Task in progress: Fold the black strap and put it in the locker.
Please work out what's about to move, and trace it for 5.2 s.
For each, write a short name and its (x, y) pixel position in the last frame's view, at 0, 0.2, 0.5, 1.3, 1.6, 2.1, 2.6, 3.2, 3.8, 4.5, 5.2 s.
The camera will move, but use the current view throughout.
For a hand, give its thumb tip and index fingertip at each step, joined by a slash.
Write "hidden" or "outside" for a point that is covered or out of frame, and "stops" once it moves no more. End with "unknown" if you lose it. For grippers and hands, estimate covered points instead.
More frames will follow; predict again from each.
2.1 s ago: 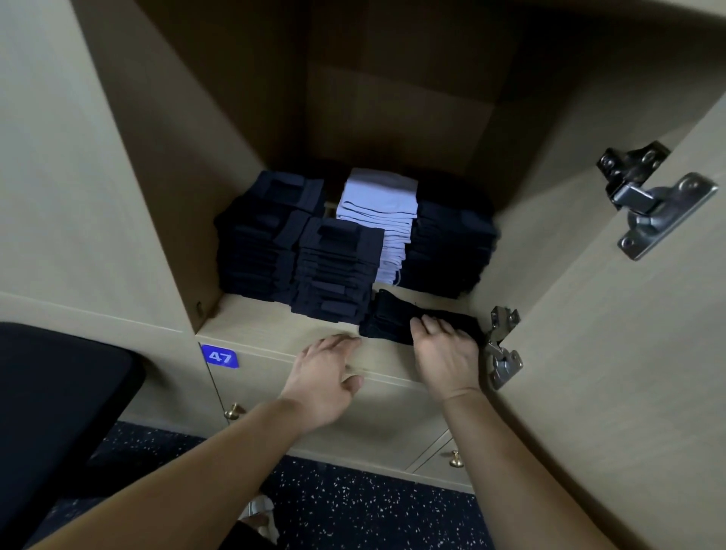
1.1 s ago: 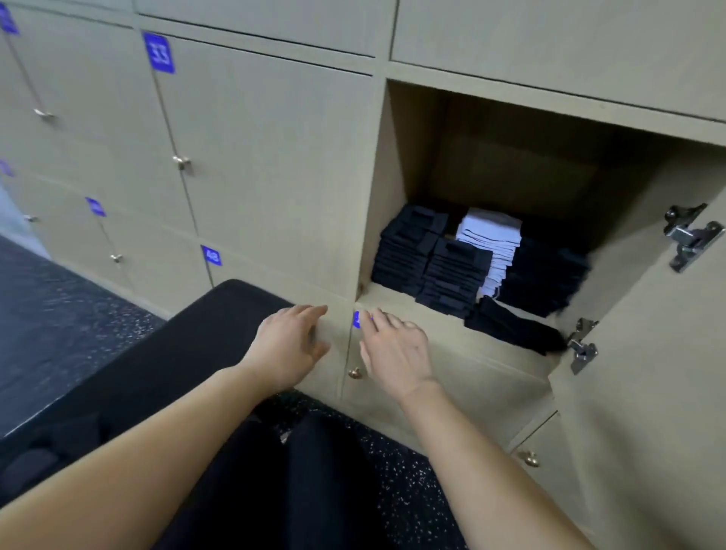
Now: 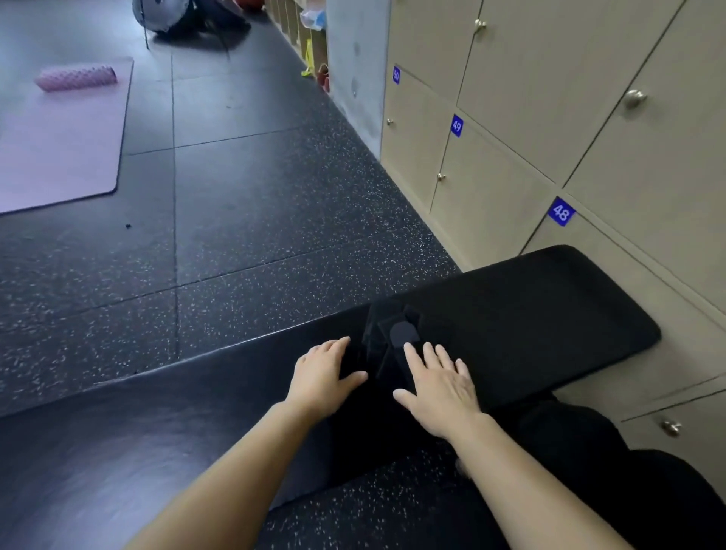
black strap: (402, 344) (402, 344) (402, 344) (506, 320) (662, 355) outside outside outside outside outside outside
left hand: (366, 369)/(346, 330) (395, 360)/(362, 317) (420, 358)/(386, 316) (498, 339)/(500, 310) (633, 373)/(642, 347) outside outside outside outside outside outside
right hand: (395, 382)/(409, 334) (404, 382)/(418, 338) (431, 371)/(441, 333) (508, 350)/(511, 333) (654, 377)/(661, 381) outside outside outside outside outside outside

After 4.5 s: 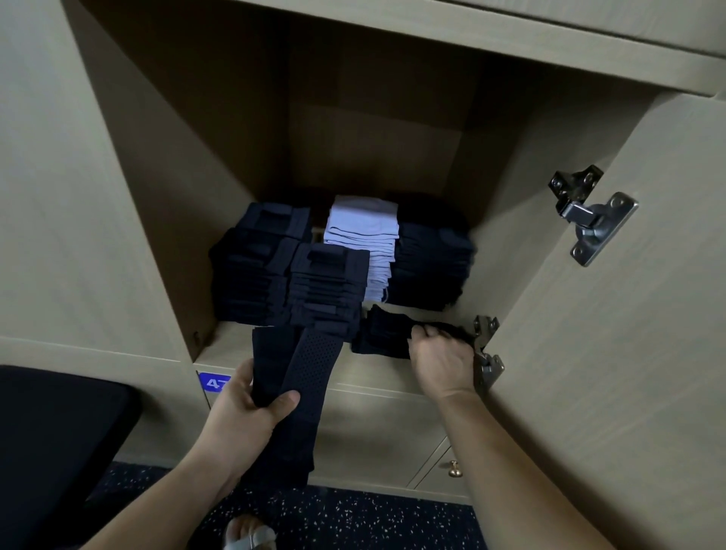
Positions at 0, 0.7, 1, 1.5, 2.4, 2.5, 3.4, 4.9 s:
black strap: (306, 380) (314, 386) (318, 380) (306, 392) (411, 290) (406, 295) (400, 330) (423, 339)
black strap: hidden hidden hidden (239, 380) (286, 364) (289, 364) (299, 380) (287, 414)
left hand: (296, 397)/(289, 366) (303, 397)/(296, 363) (311, 386)/(297, 353) (264, 383)/(260, 355) (292, 355)/(282, 330) (293, 356)/(283, 328) (303, 373)/(298, 347) (270, 408)/(265, 346)
right hand: (423, 363)/(425, 349) (412, 371)/(413, 350) (377, 338)/(385, 333) (316, 381)/(326, 397) (443, 286)/(433, 286) (437, 296)/(428, 292) (413, 368)/(414, 349) (302, 392)/(318, 398)

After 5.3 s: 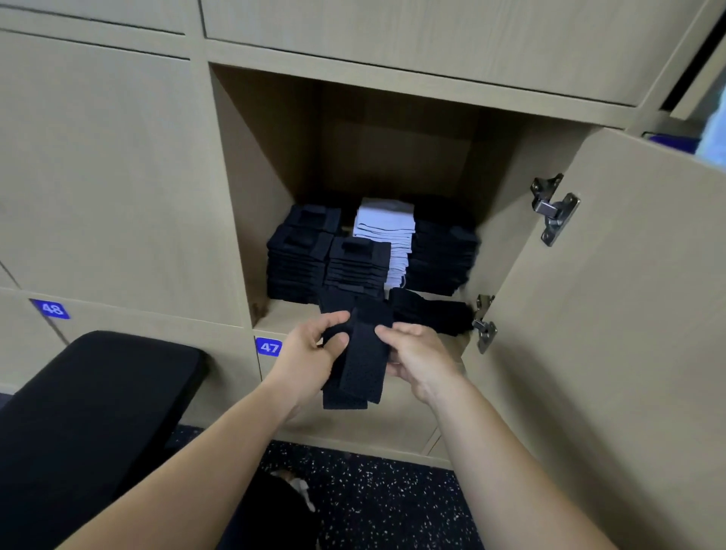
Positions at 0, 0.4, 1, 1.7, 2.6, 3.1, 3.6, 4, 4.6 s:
black strap: (365, 349) (388, 332) (386, 334) (424, 280) (414, 305) (433, 313) (433, 313) hidden hidden
black strap: (337, 361) (351, 327) (353, 319) (344, 321) (348, 329) (344, 329) (327, 329) (411, 294) (421, 279)
black strap: hidden hidden hidden hidden hidden hidden (308, 361) (326, 345) (345, 340)
left hand: (341, 335)/(350, 312) (347, 330)/(357, 313) (355, 318)/(364, 305) (345, 324)/(352, 308) (348, 333)/(338, 301) (338, 335)/(336, 309) (316, 322)/(316, 328) (323, 317)/(323, 326) (344, 318)/(346, 322)
right hand: (374, 329)/(368, 331) (392, 319)/(394, 324) (389, 317)/(384, 314) (446, 296)/(438, 294) (435, 325)/(422, 306) (348, 328)/(356, 326) (335, 319)/(344, 320) (421, 294)/(421, 290) (449, 285)/(441, 276)

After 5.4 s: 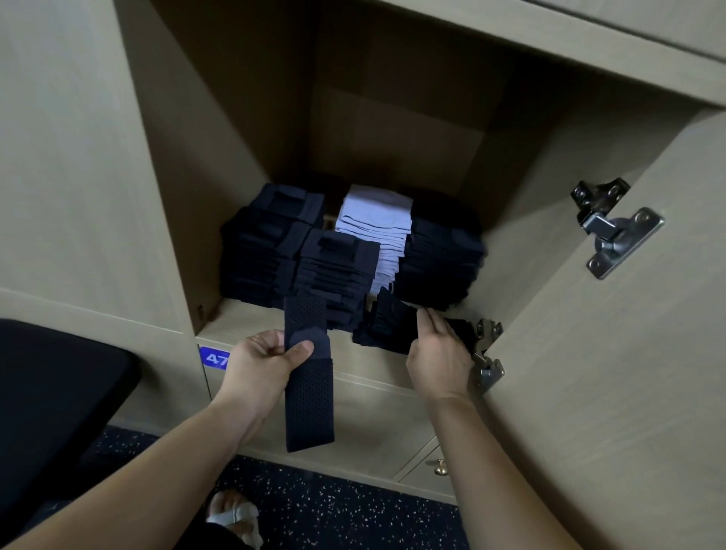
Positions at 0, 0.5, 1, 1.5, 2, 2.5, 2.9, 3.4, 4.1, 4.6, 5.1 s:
black strap: (405, 320) (429, 333) hidden hidden hidden hidden hidden hidden hidden hidden hidden
black strap: (309, 373) (329, 363) (379, 326) (424, 290) (410, 315) (411, 321) stops
left hand: (309, 344)/(313, 348) (328, 338)/(333, 341) (328, 340)/(325, 329) (332, 347)/(328, 331) (333, 352)/(330, 332) (337, 343)/(337, 322) (370, 355)/(366, 315) (370, 361)/(377, 311) (373, 332)/(389, 302) (367, 323)/(380, 300) (389, 314)/(416, 285)
right hand: (419, 363)/(419, 326) (352, 366)/(348, 358) (391, 331)/(393, 341) (446, 310)/(440, 298) (429, 349)/(416, 330) (423, 383)/(421, 342) (423, 323)/(429, 280) (406, 326)/(414, 295) (414, 371)/(424, 331) (429, 346)/(422, 334) (425, 364)/(430, 320)

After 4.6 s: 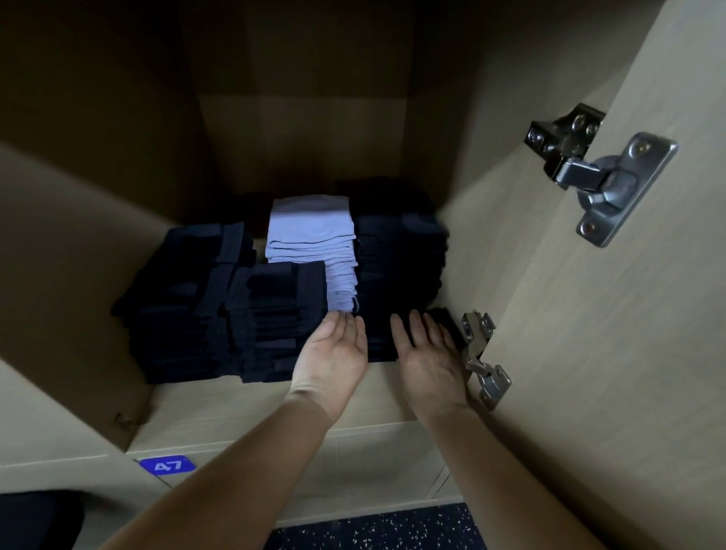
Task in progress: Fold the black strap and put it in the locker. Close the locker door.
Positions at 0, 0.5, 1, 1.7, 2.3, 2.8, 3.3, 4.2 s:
wooden locker door number 34: (630, 329) (630, 329) (630, 329) (630, 329) (549, 357) (506, 393) (363, 324) (378, 251)
left hand: (337, 355)/(345, 323) (357, 340)/(378, 298) (319, 395)/(317, 312) unknown
right hand: (415, 359)/(404, 345) (416, 380)/(408, 326) (399, 357)/(398, 312) unknown

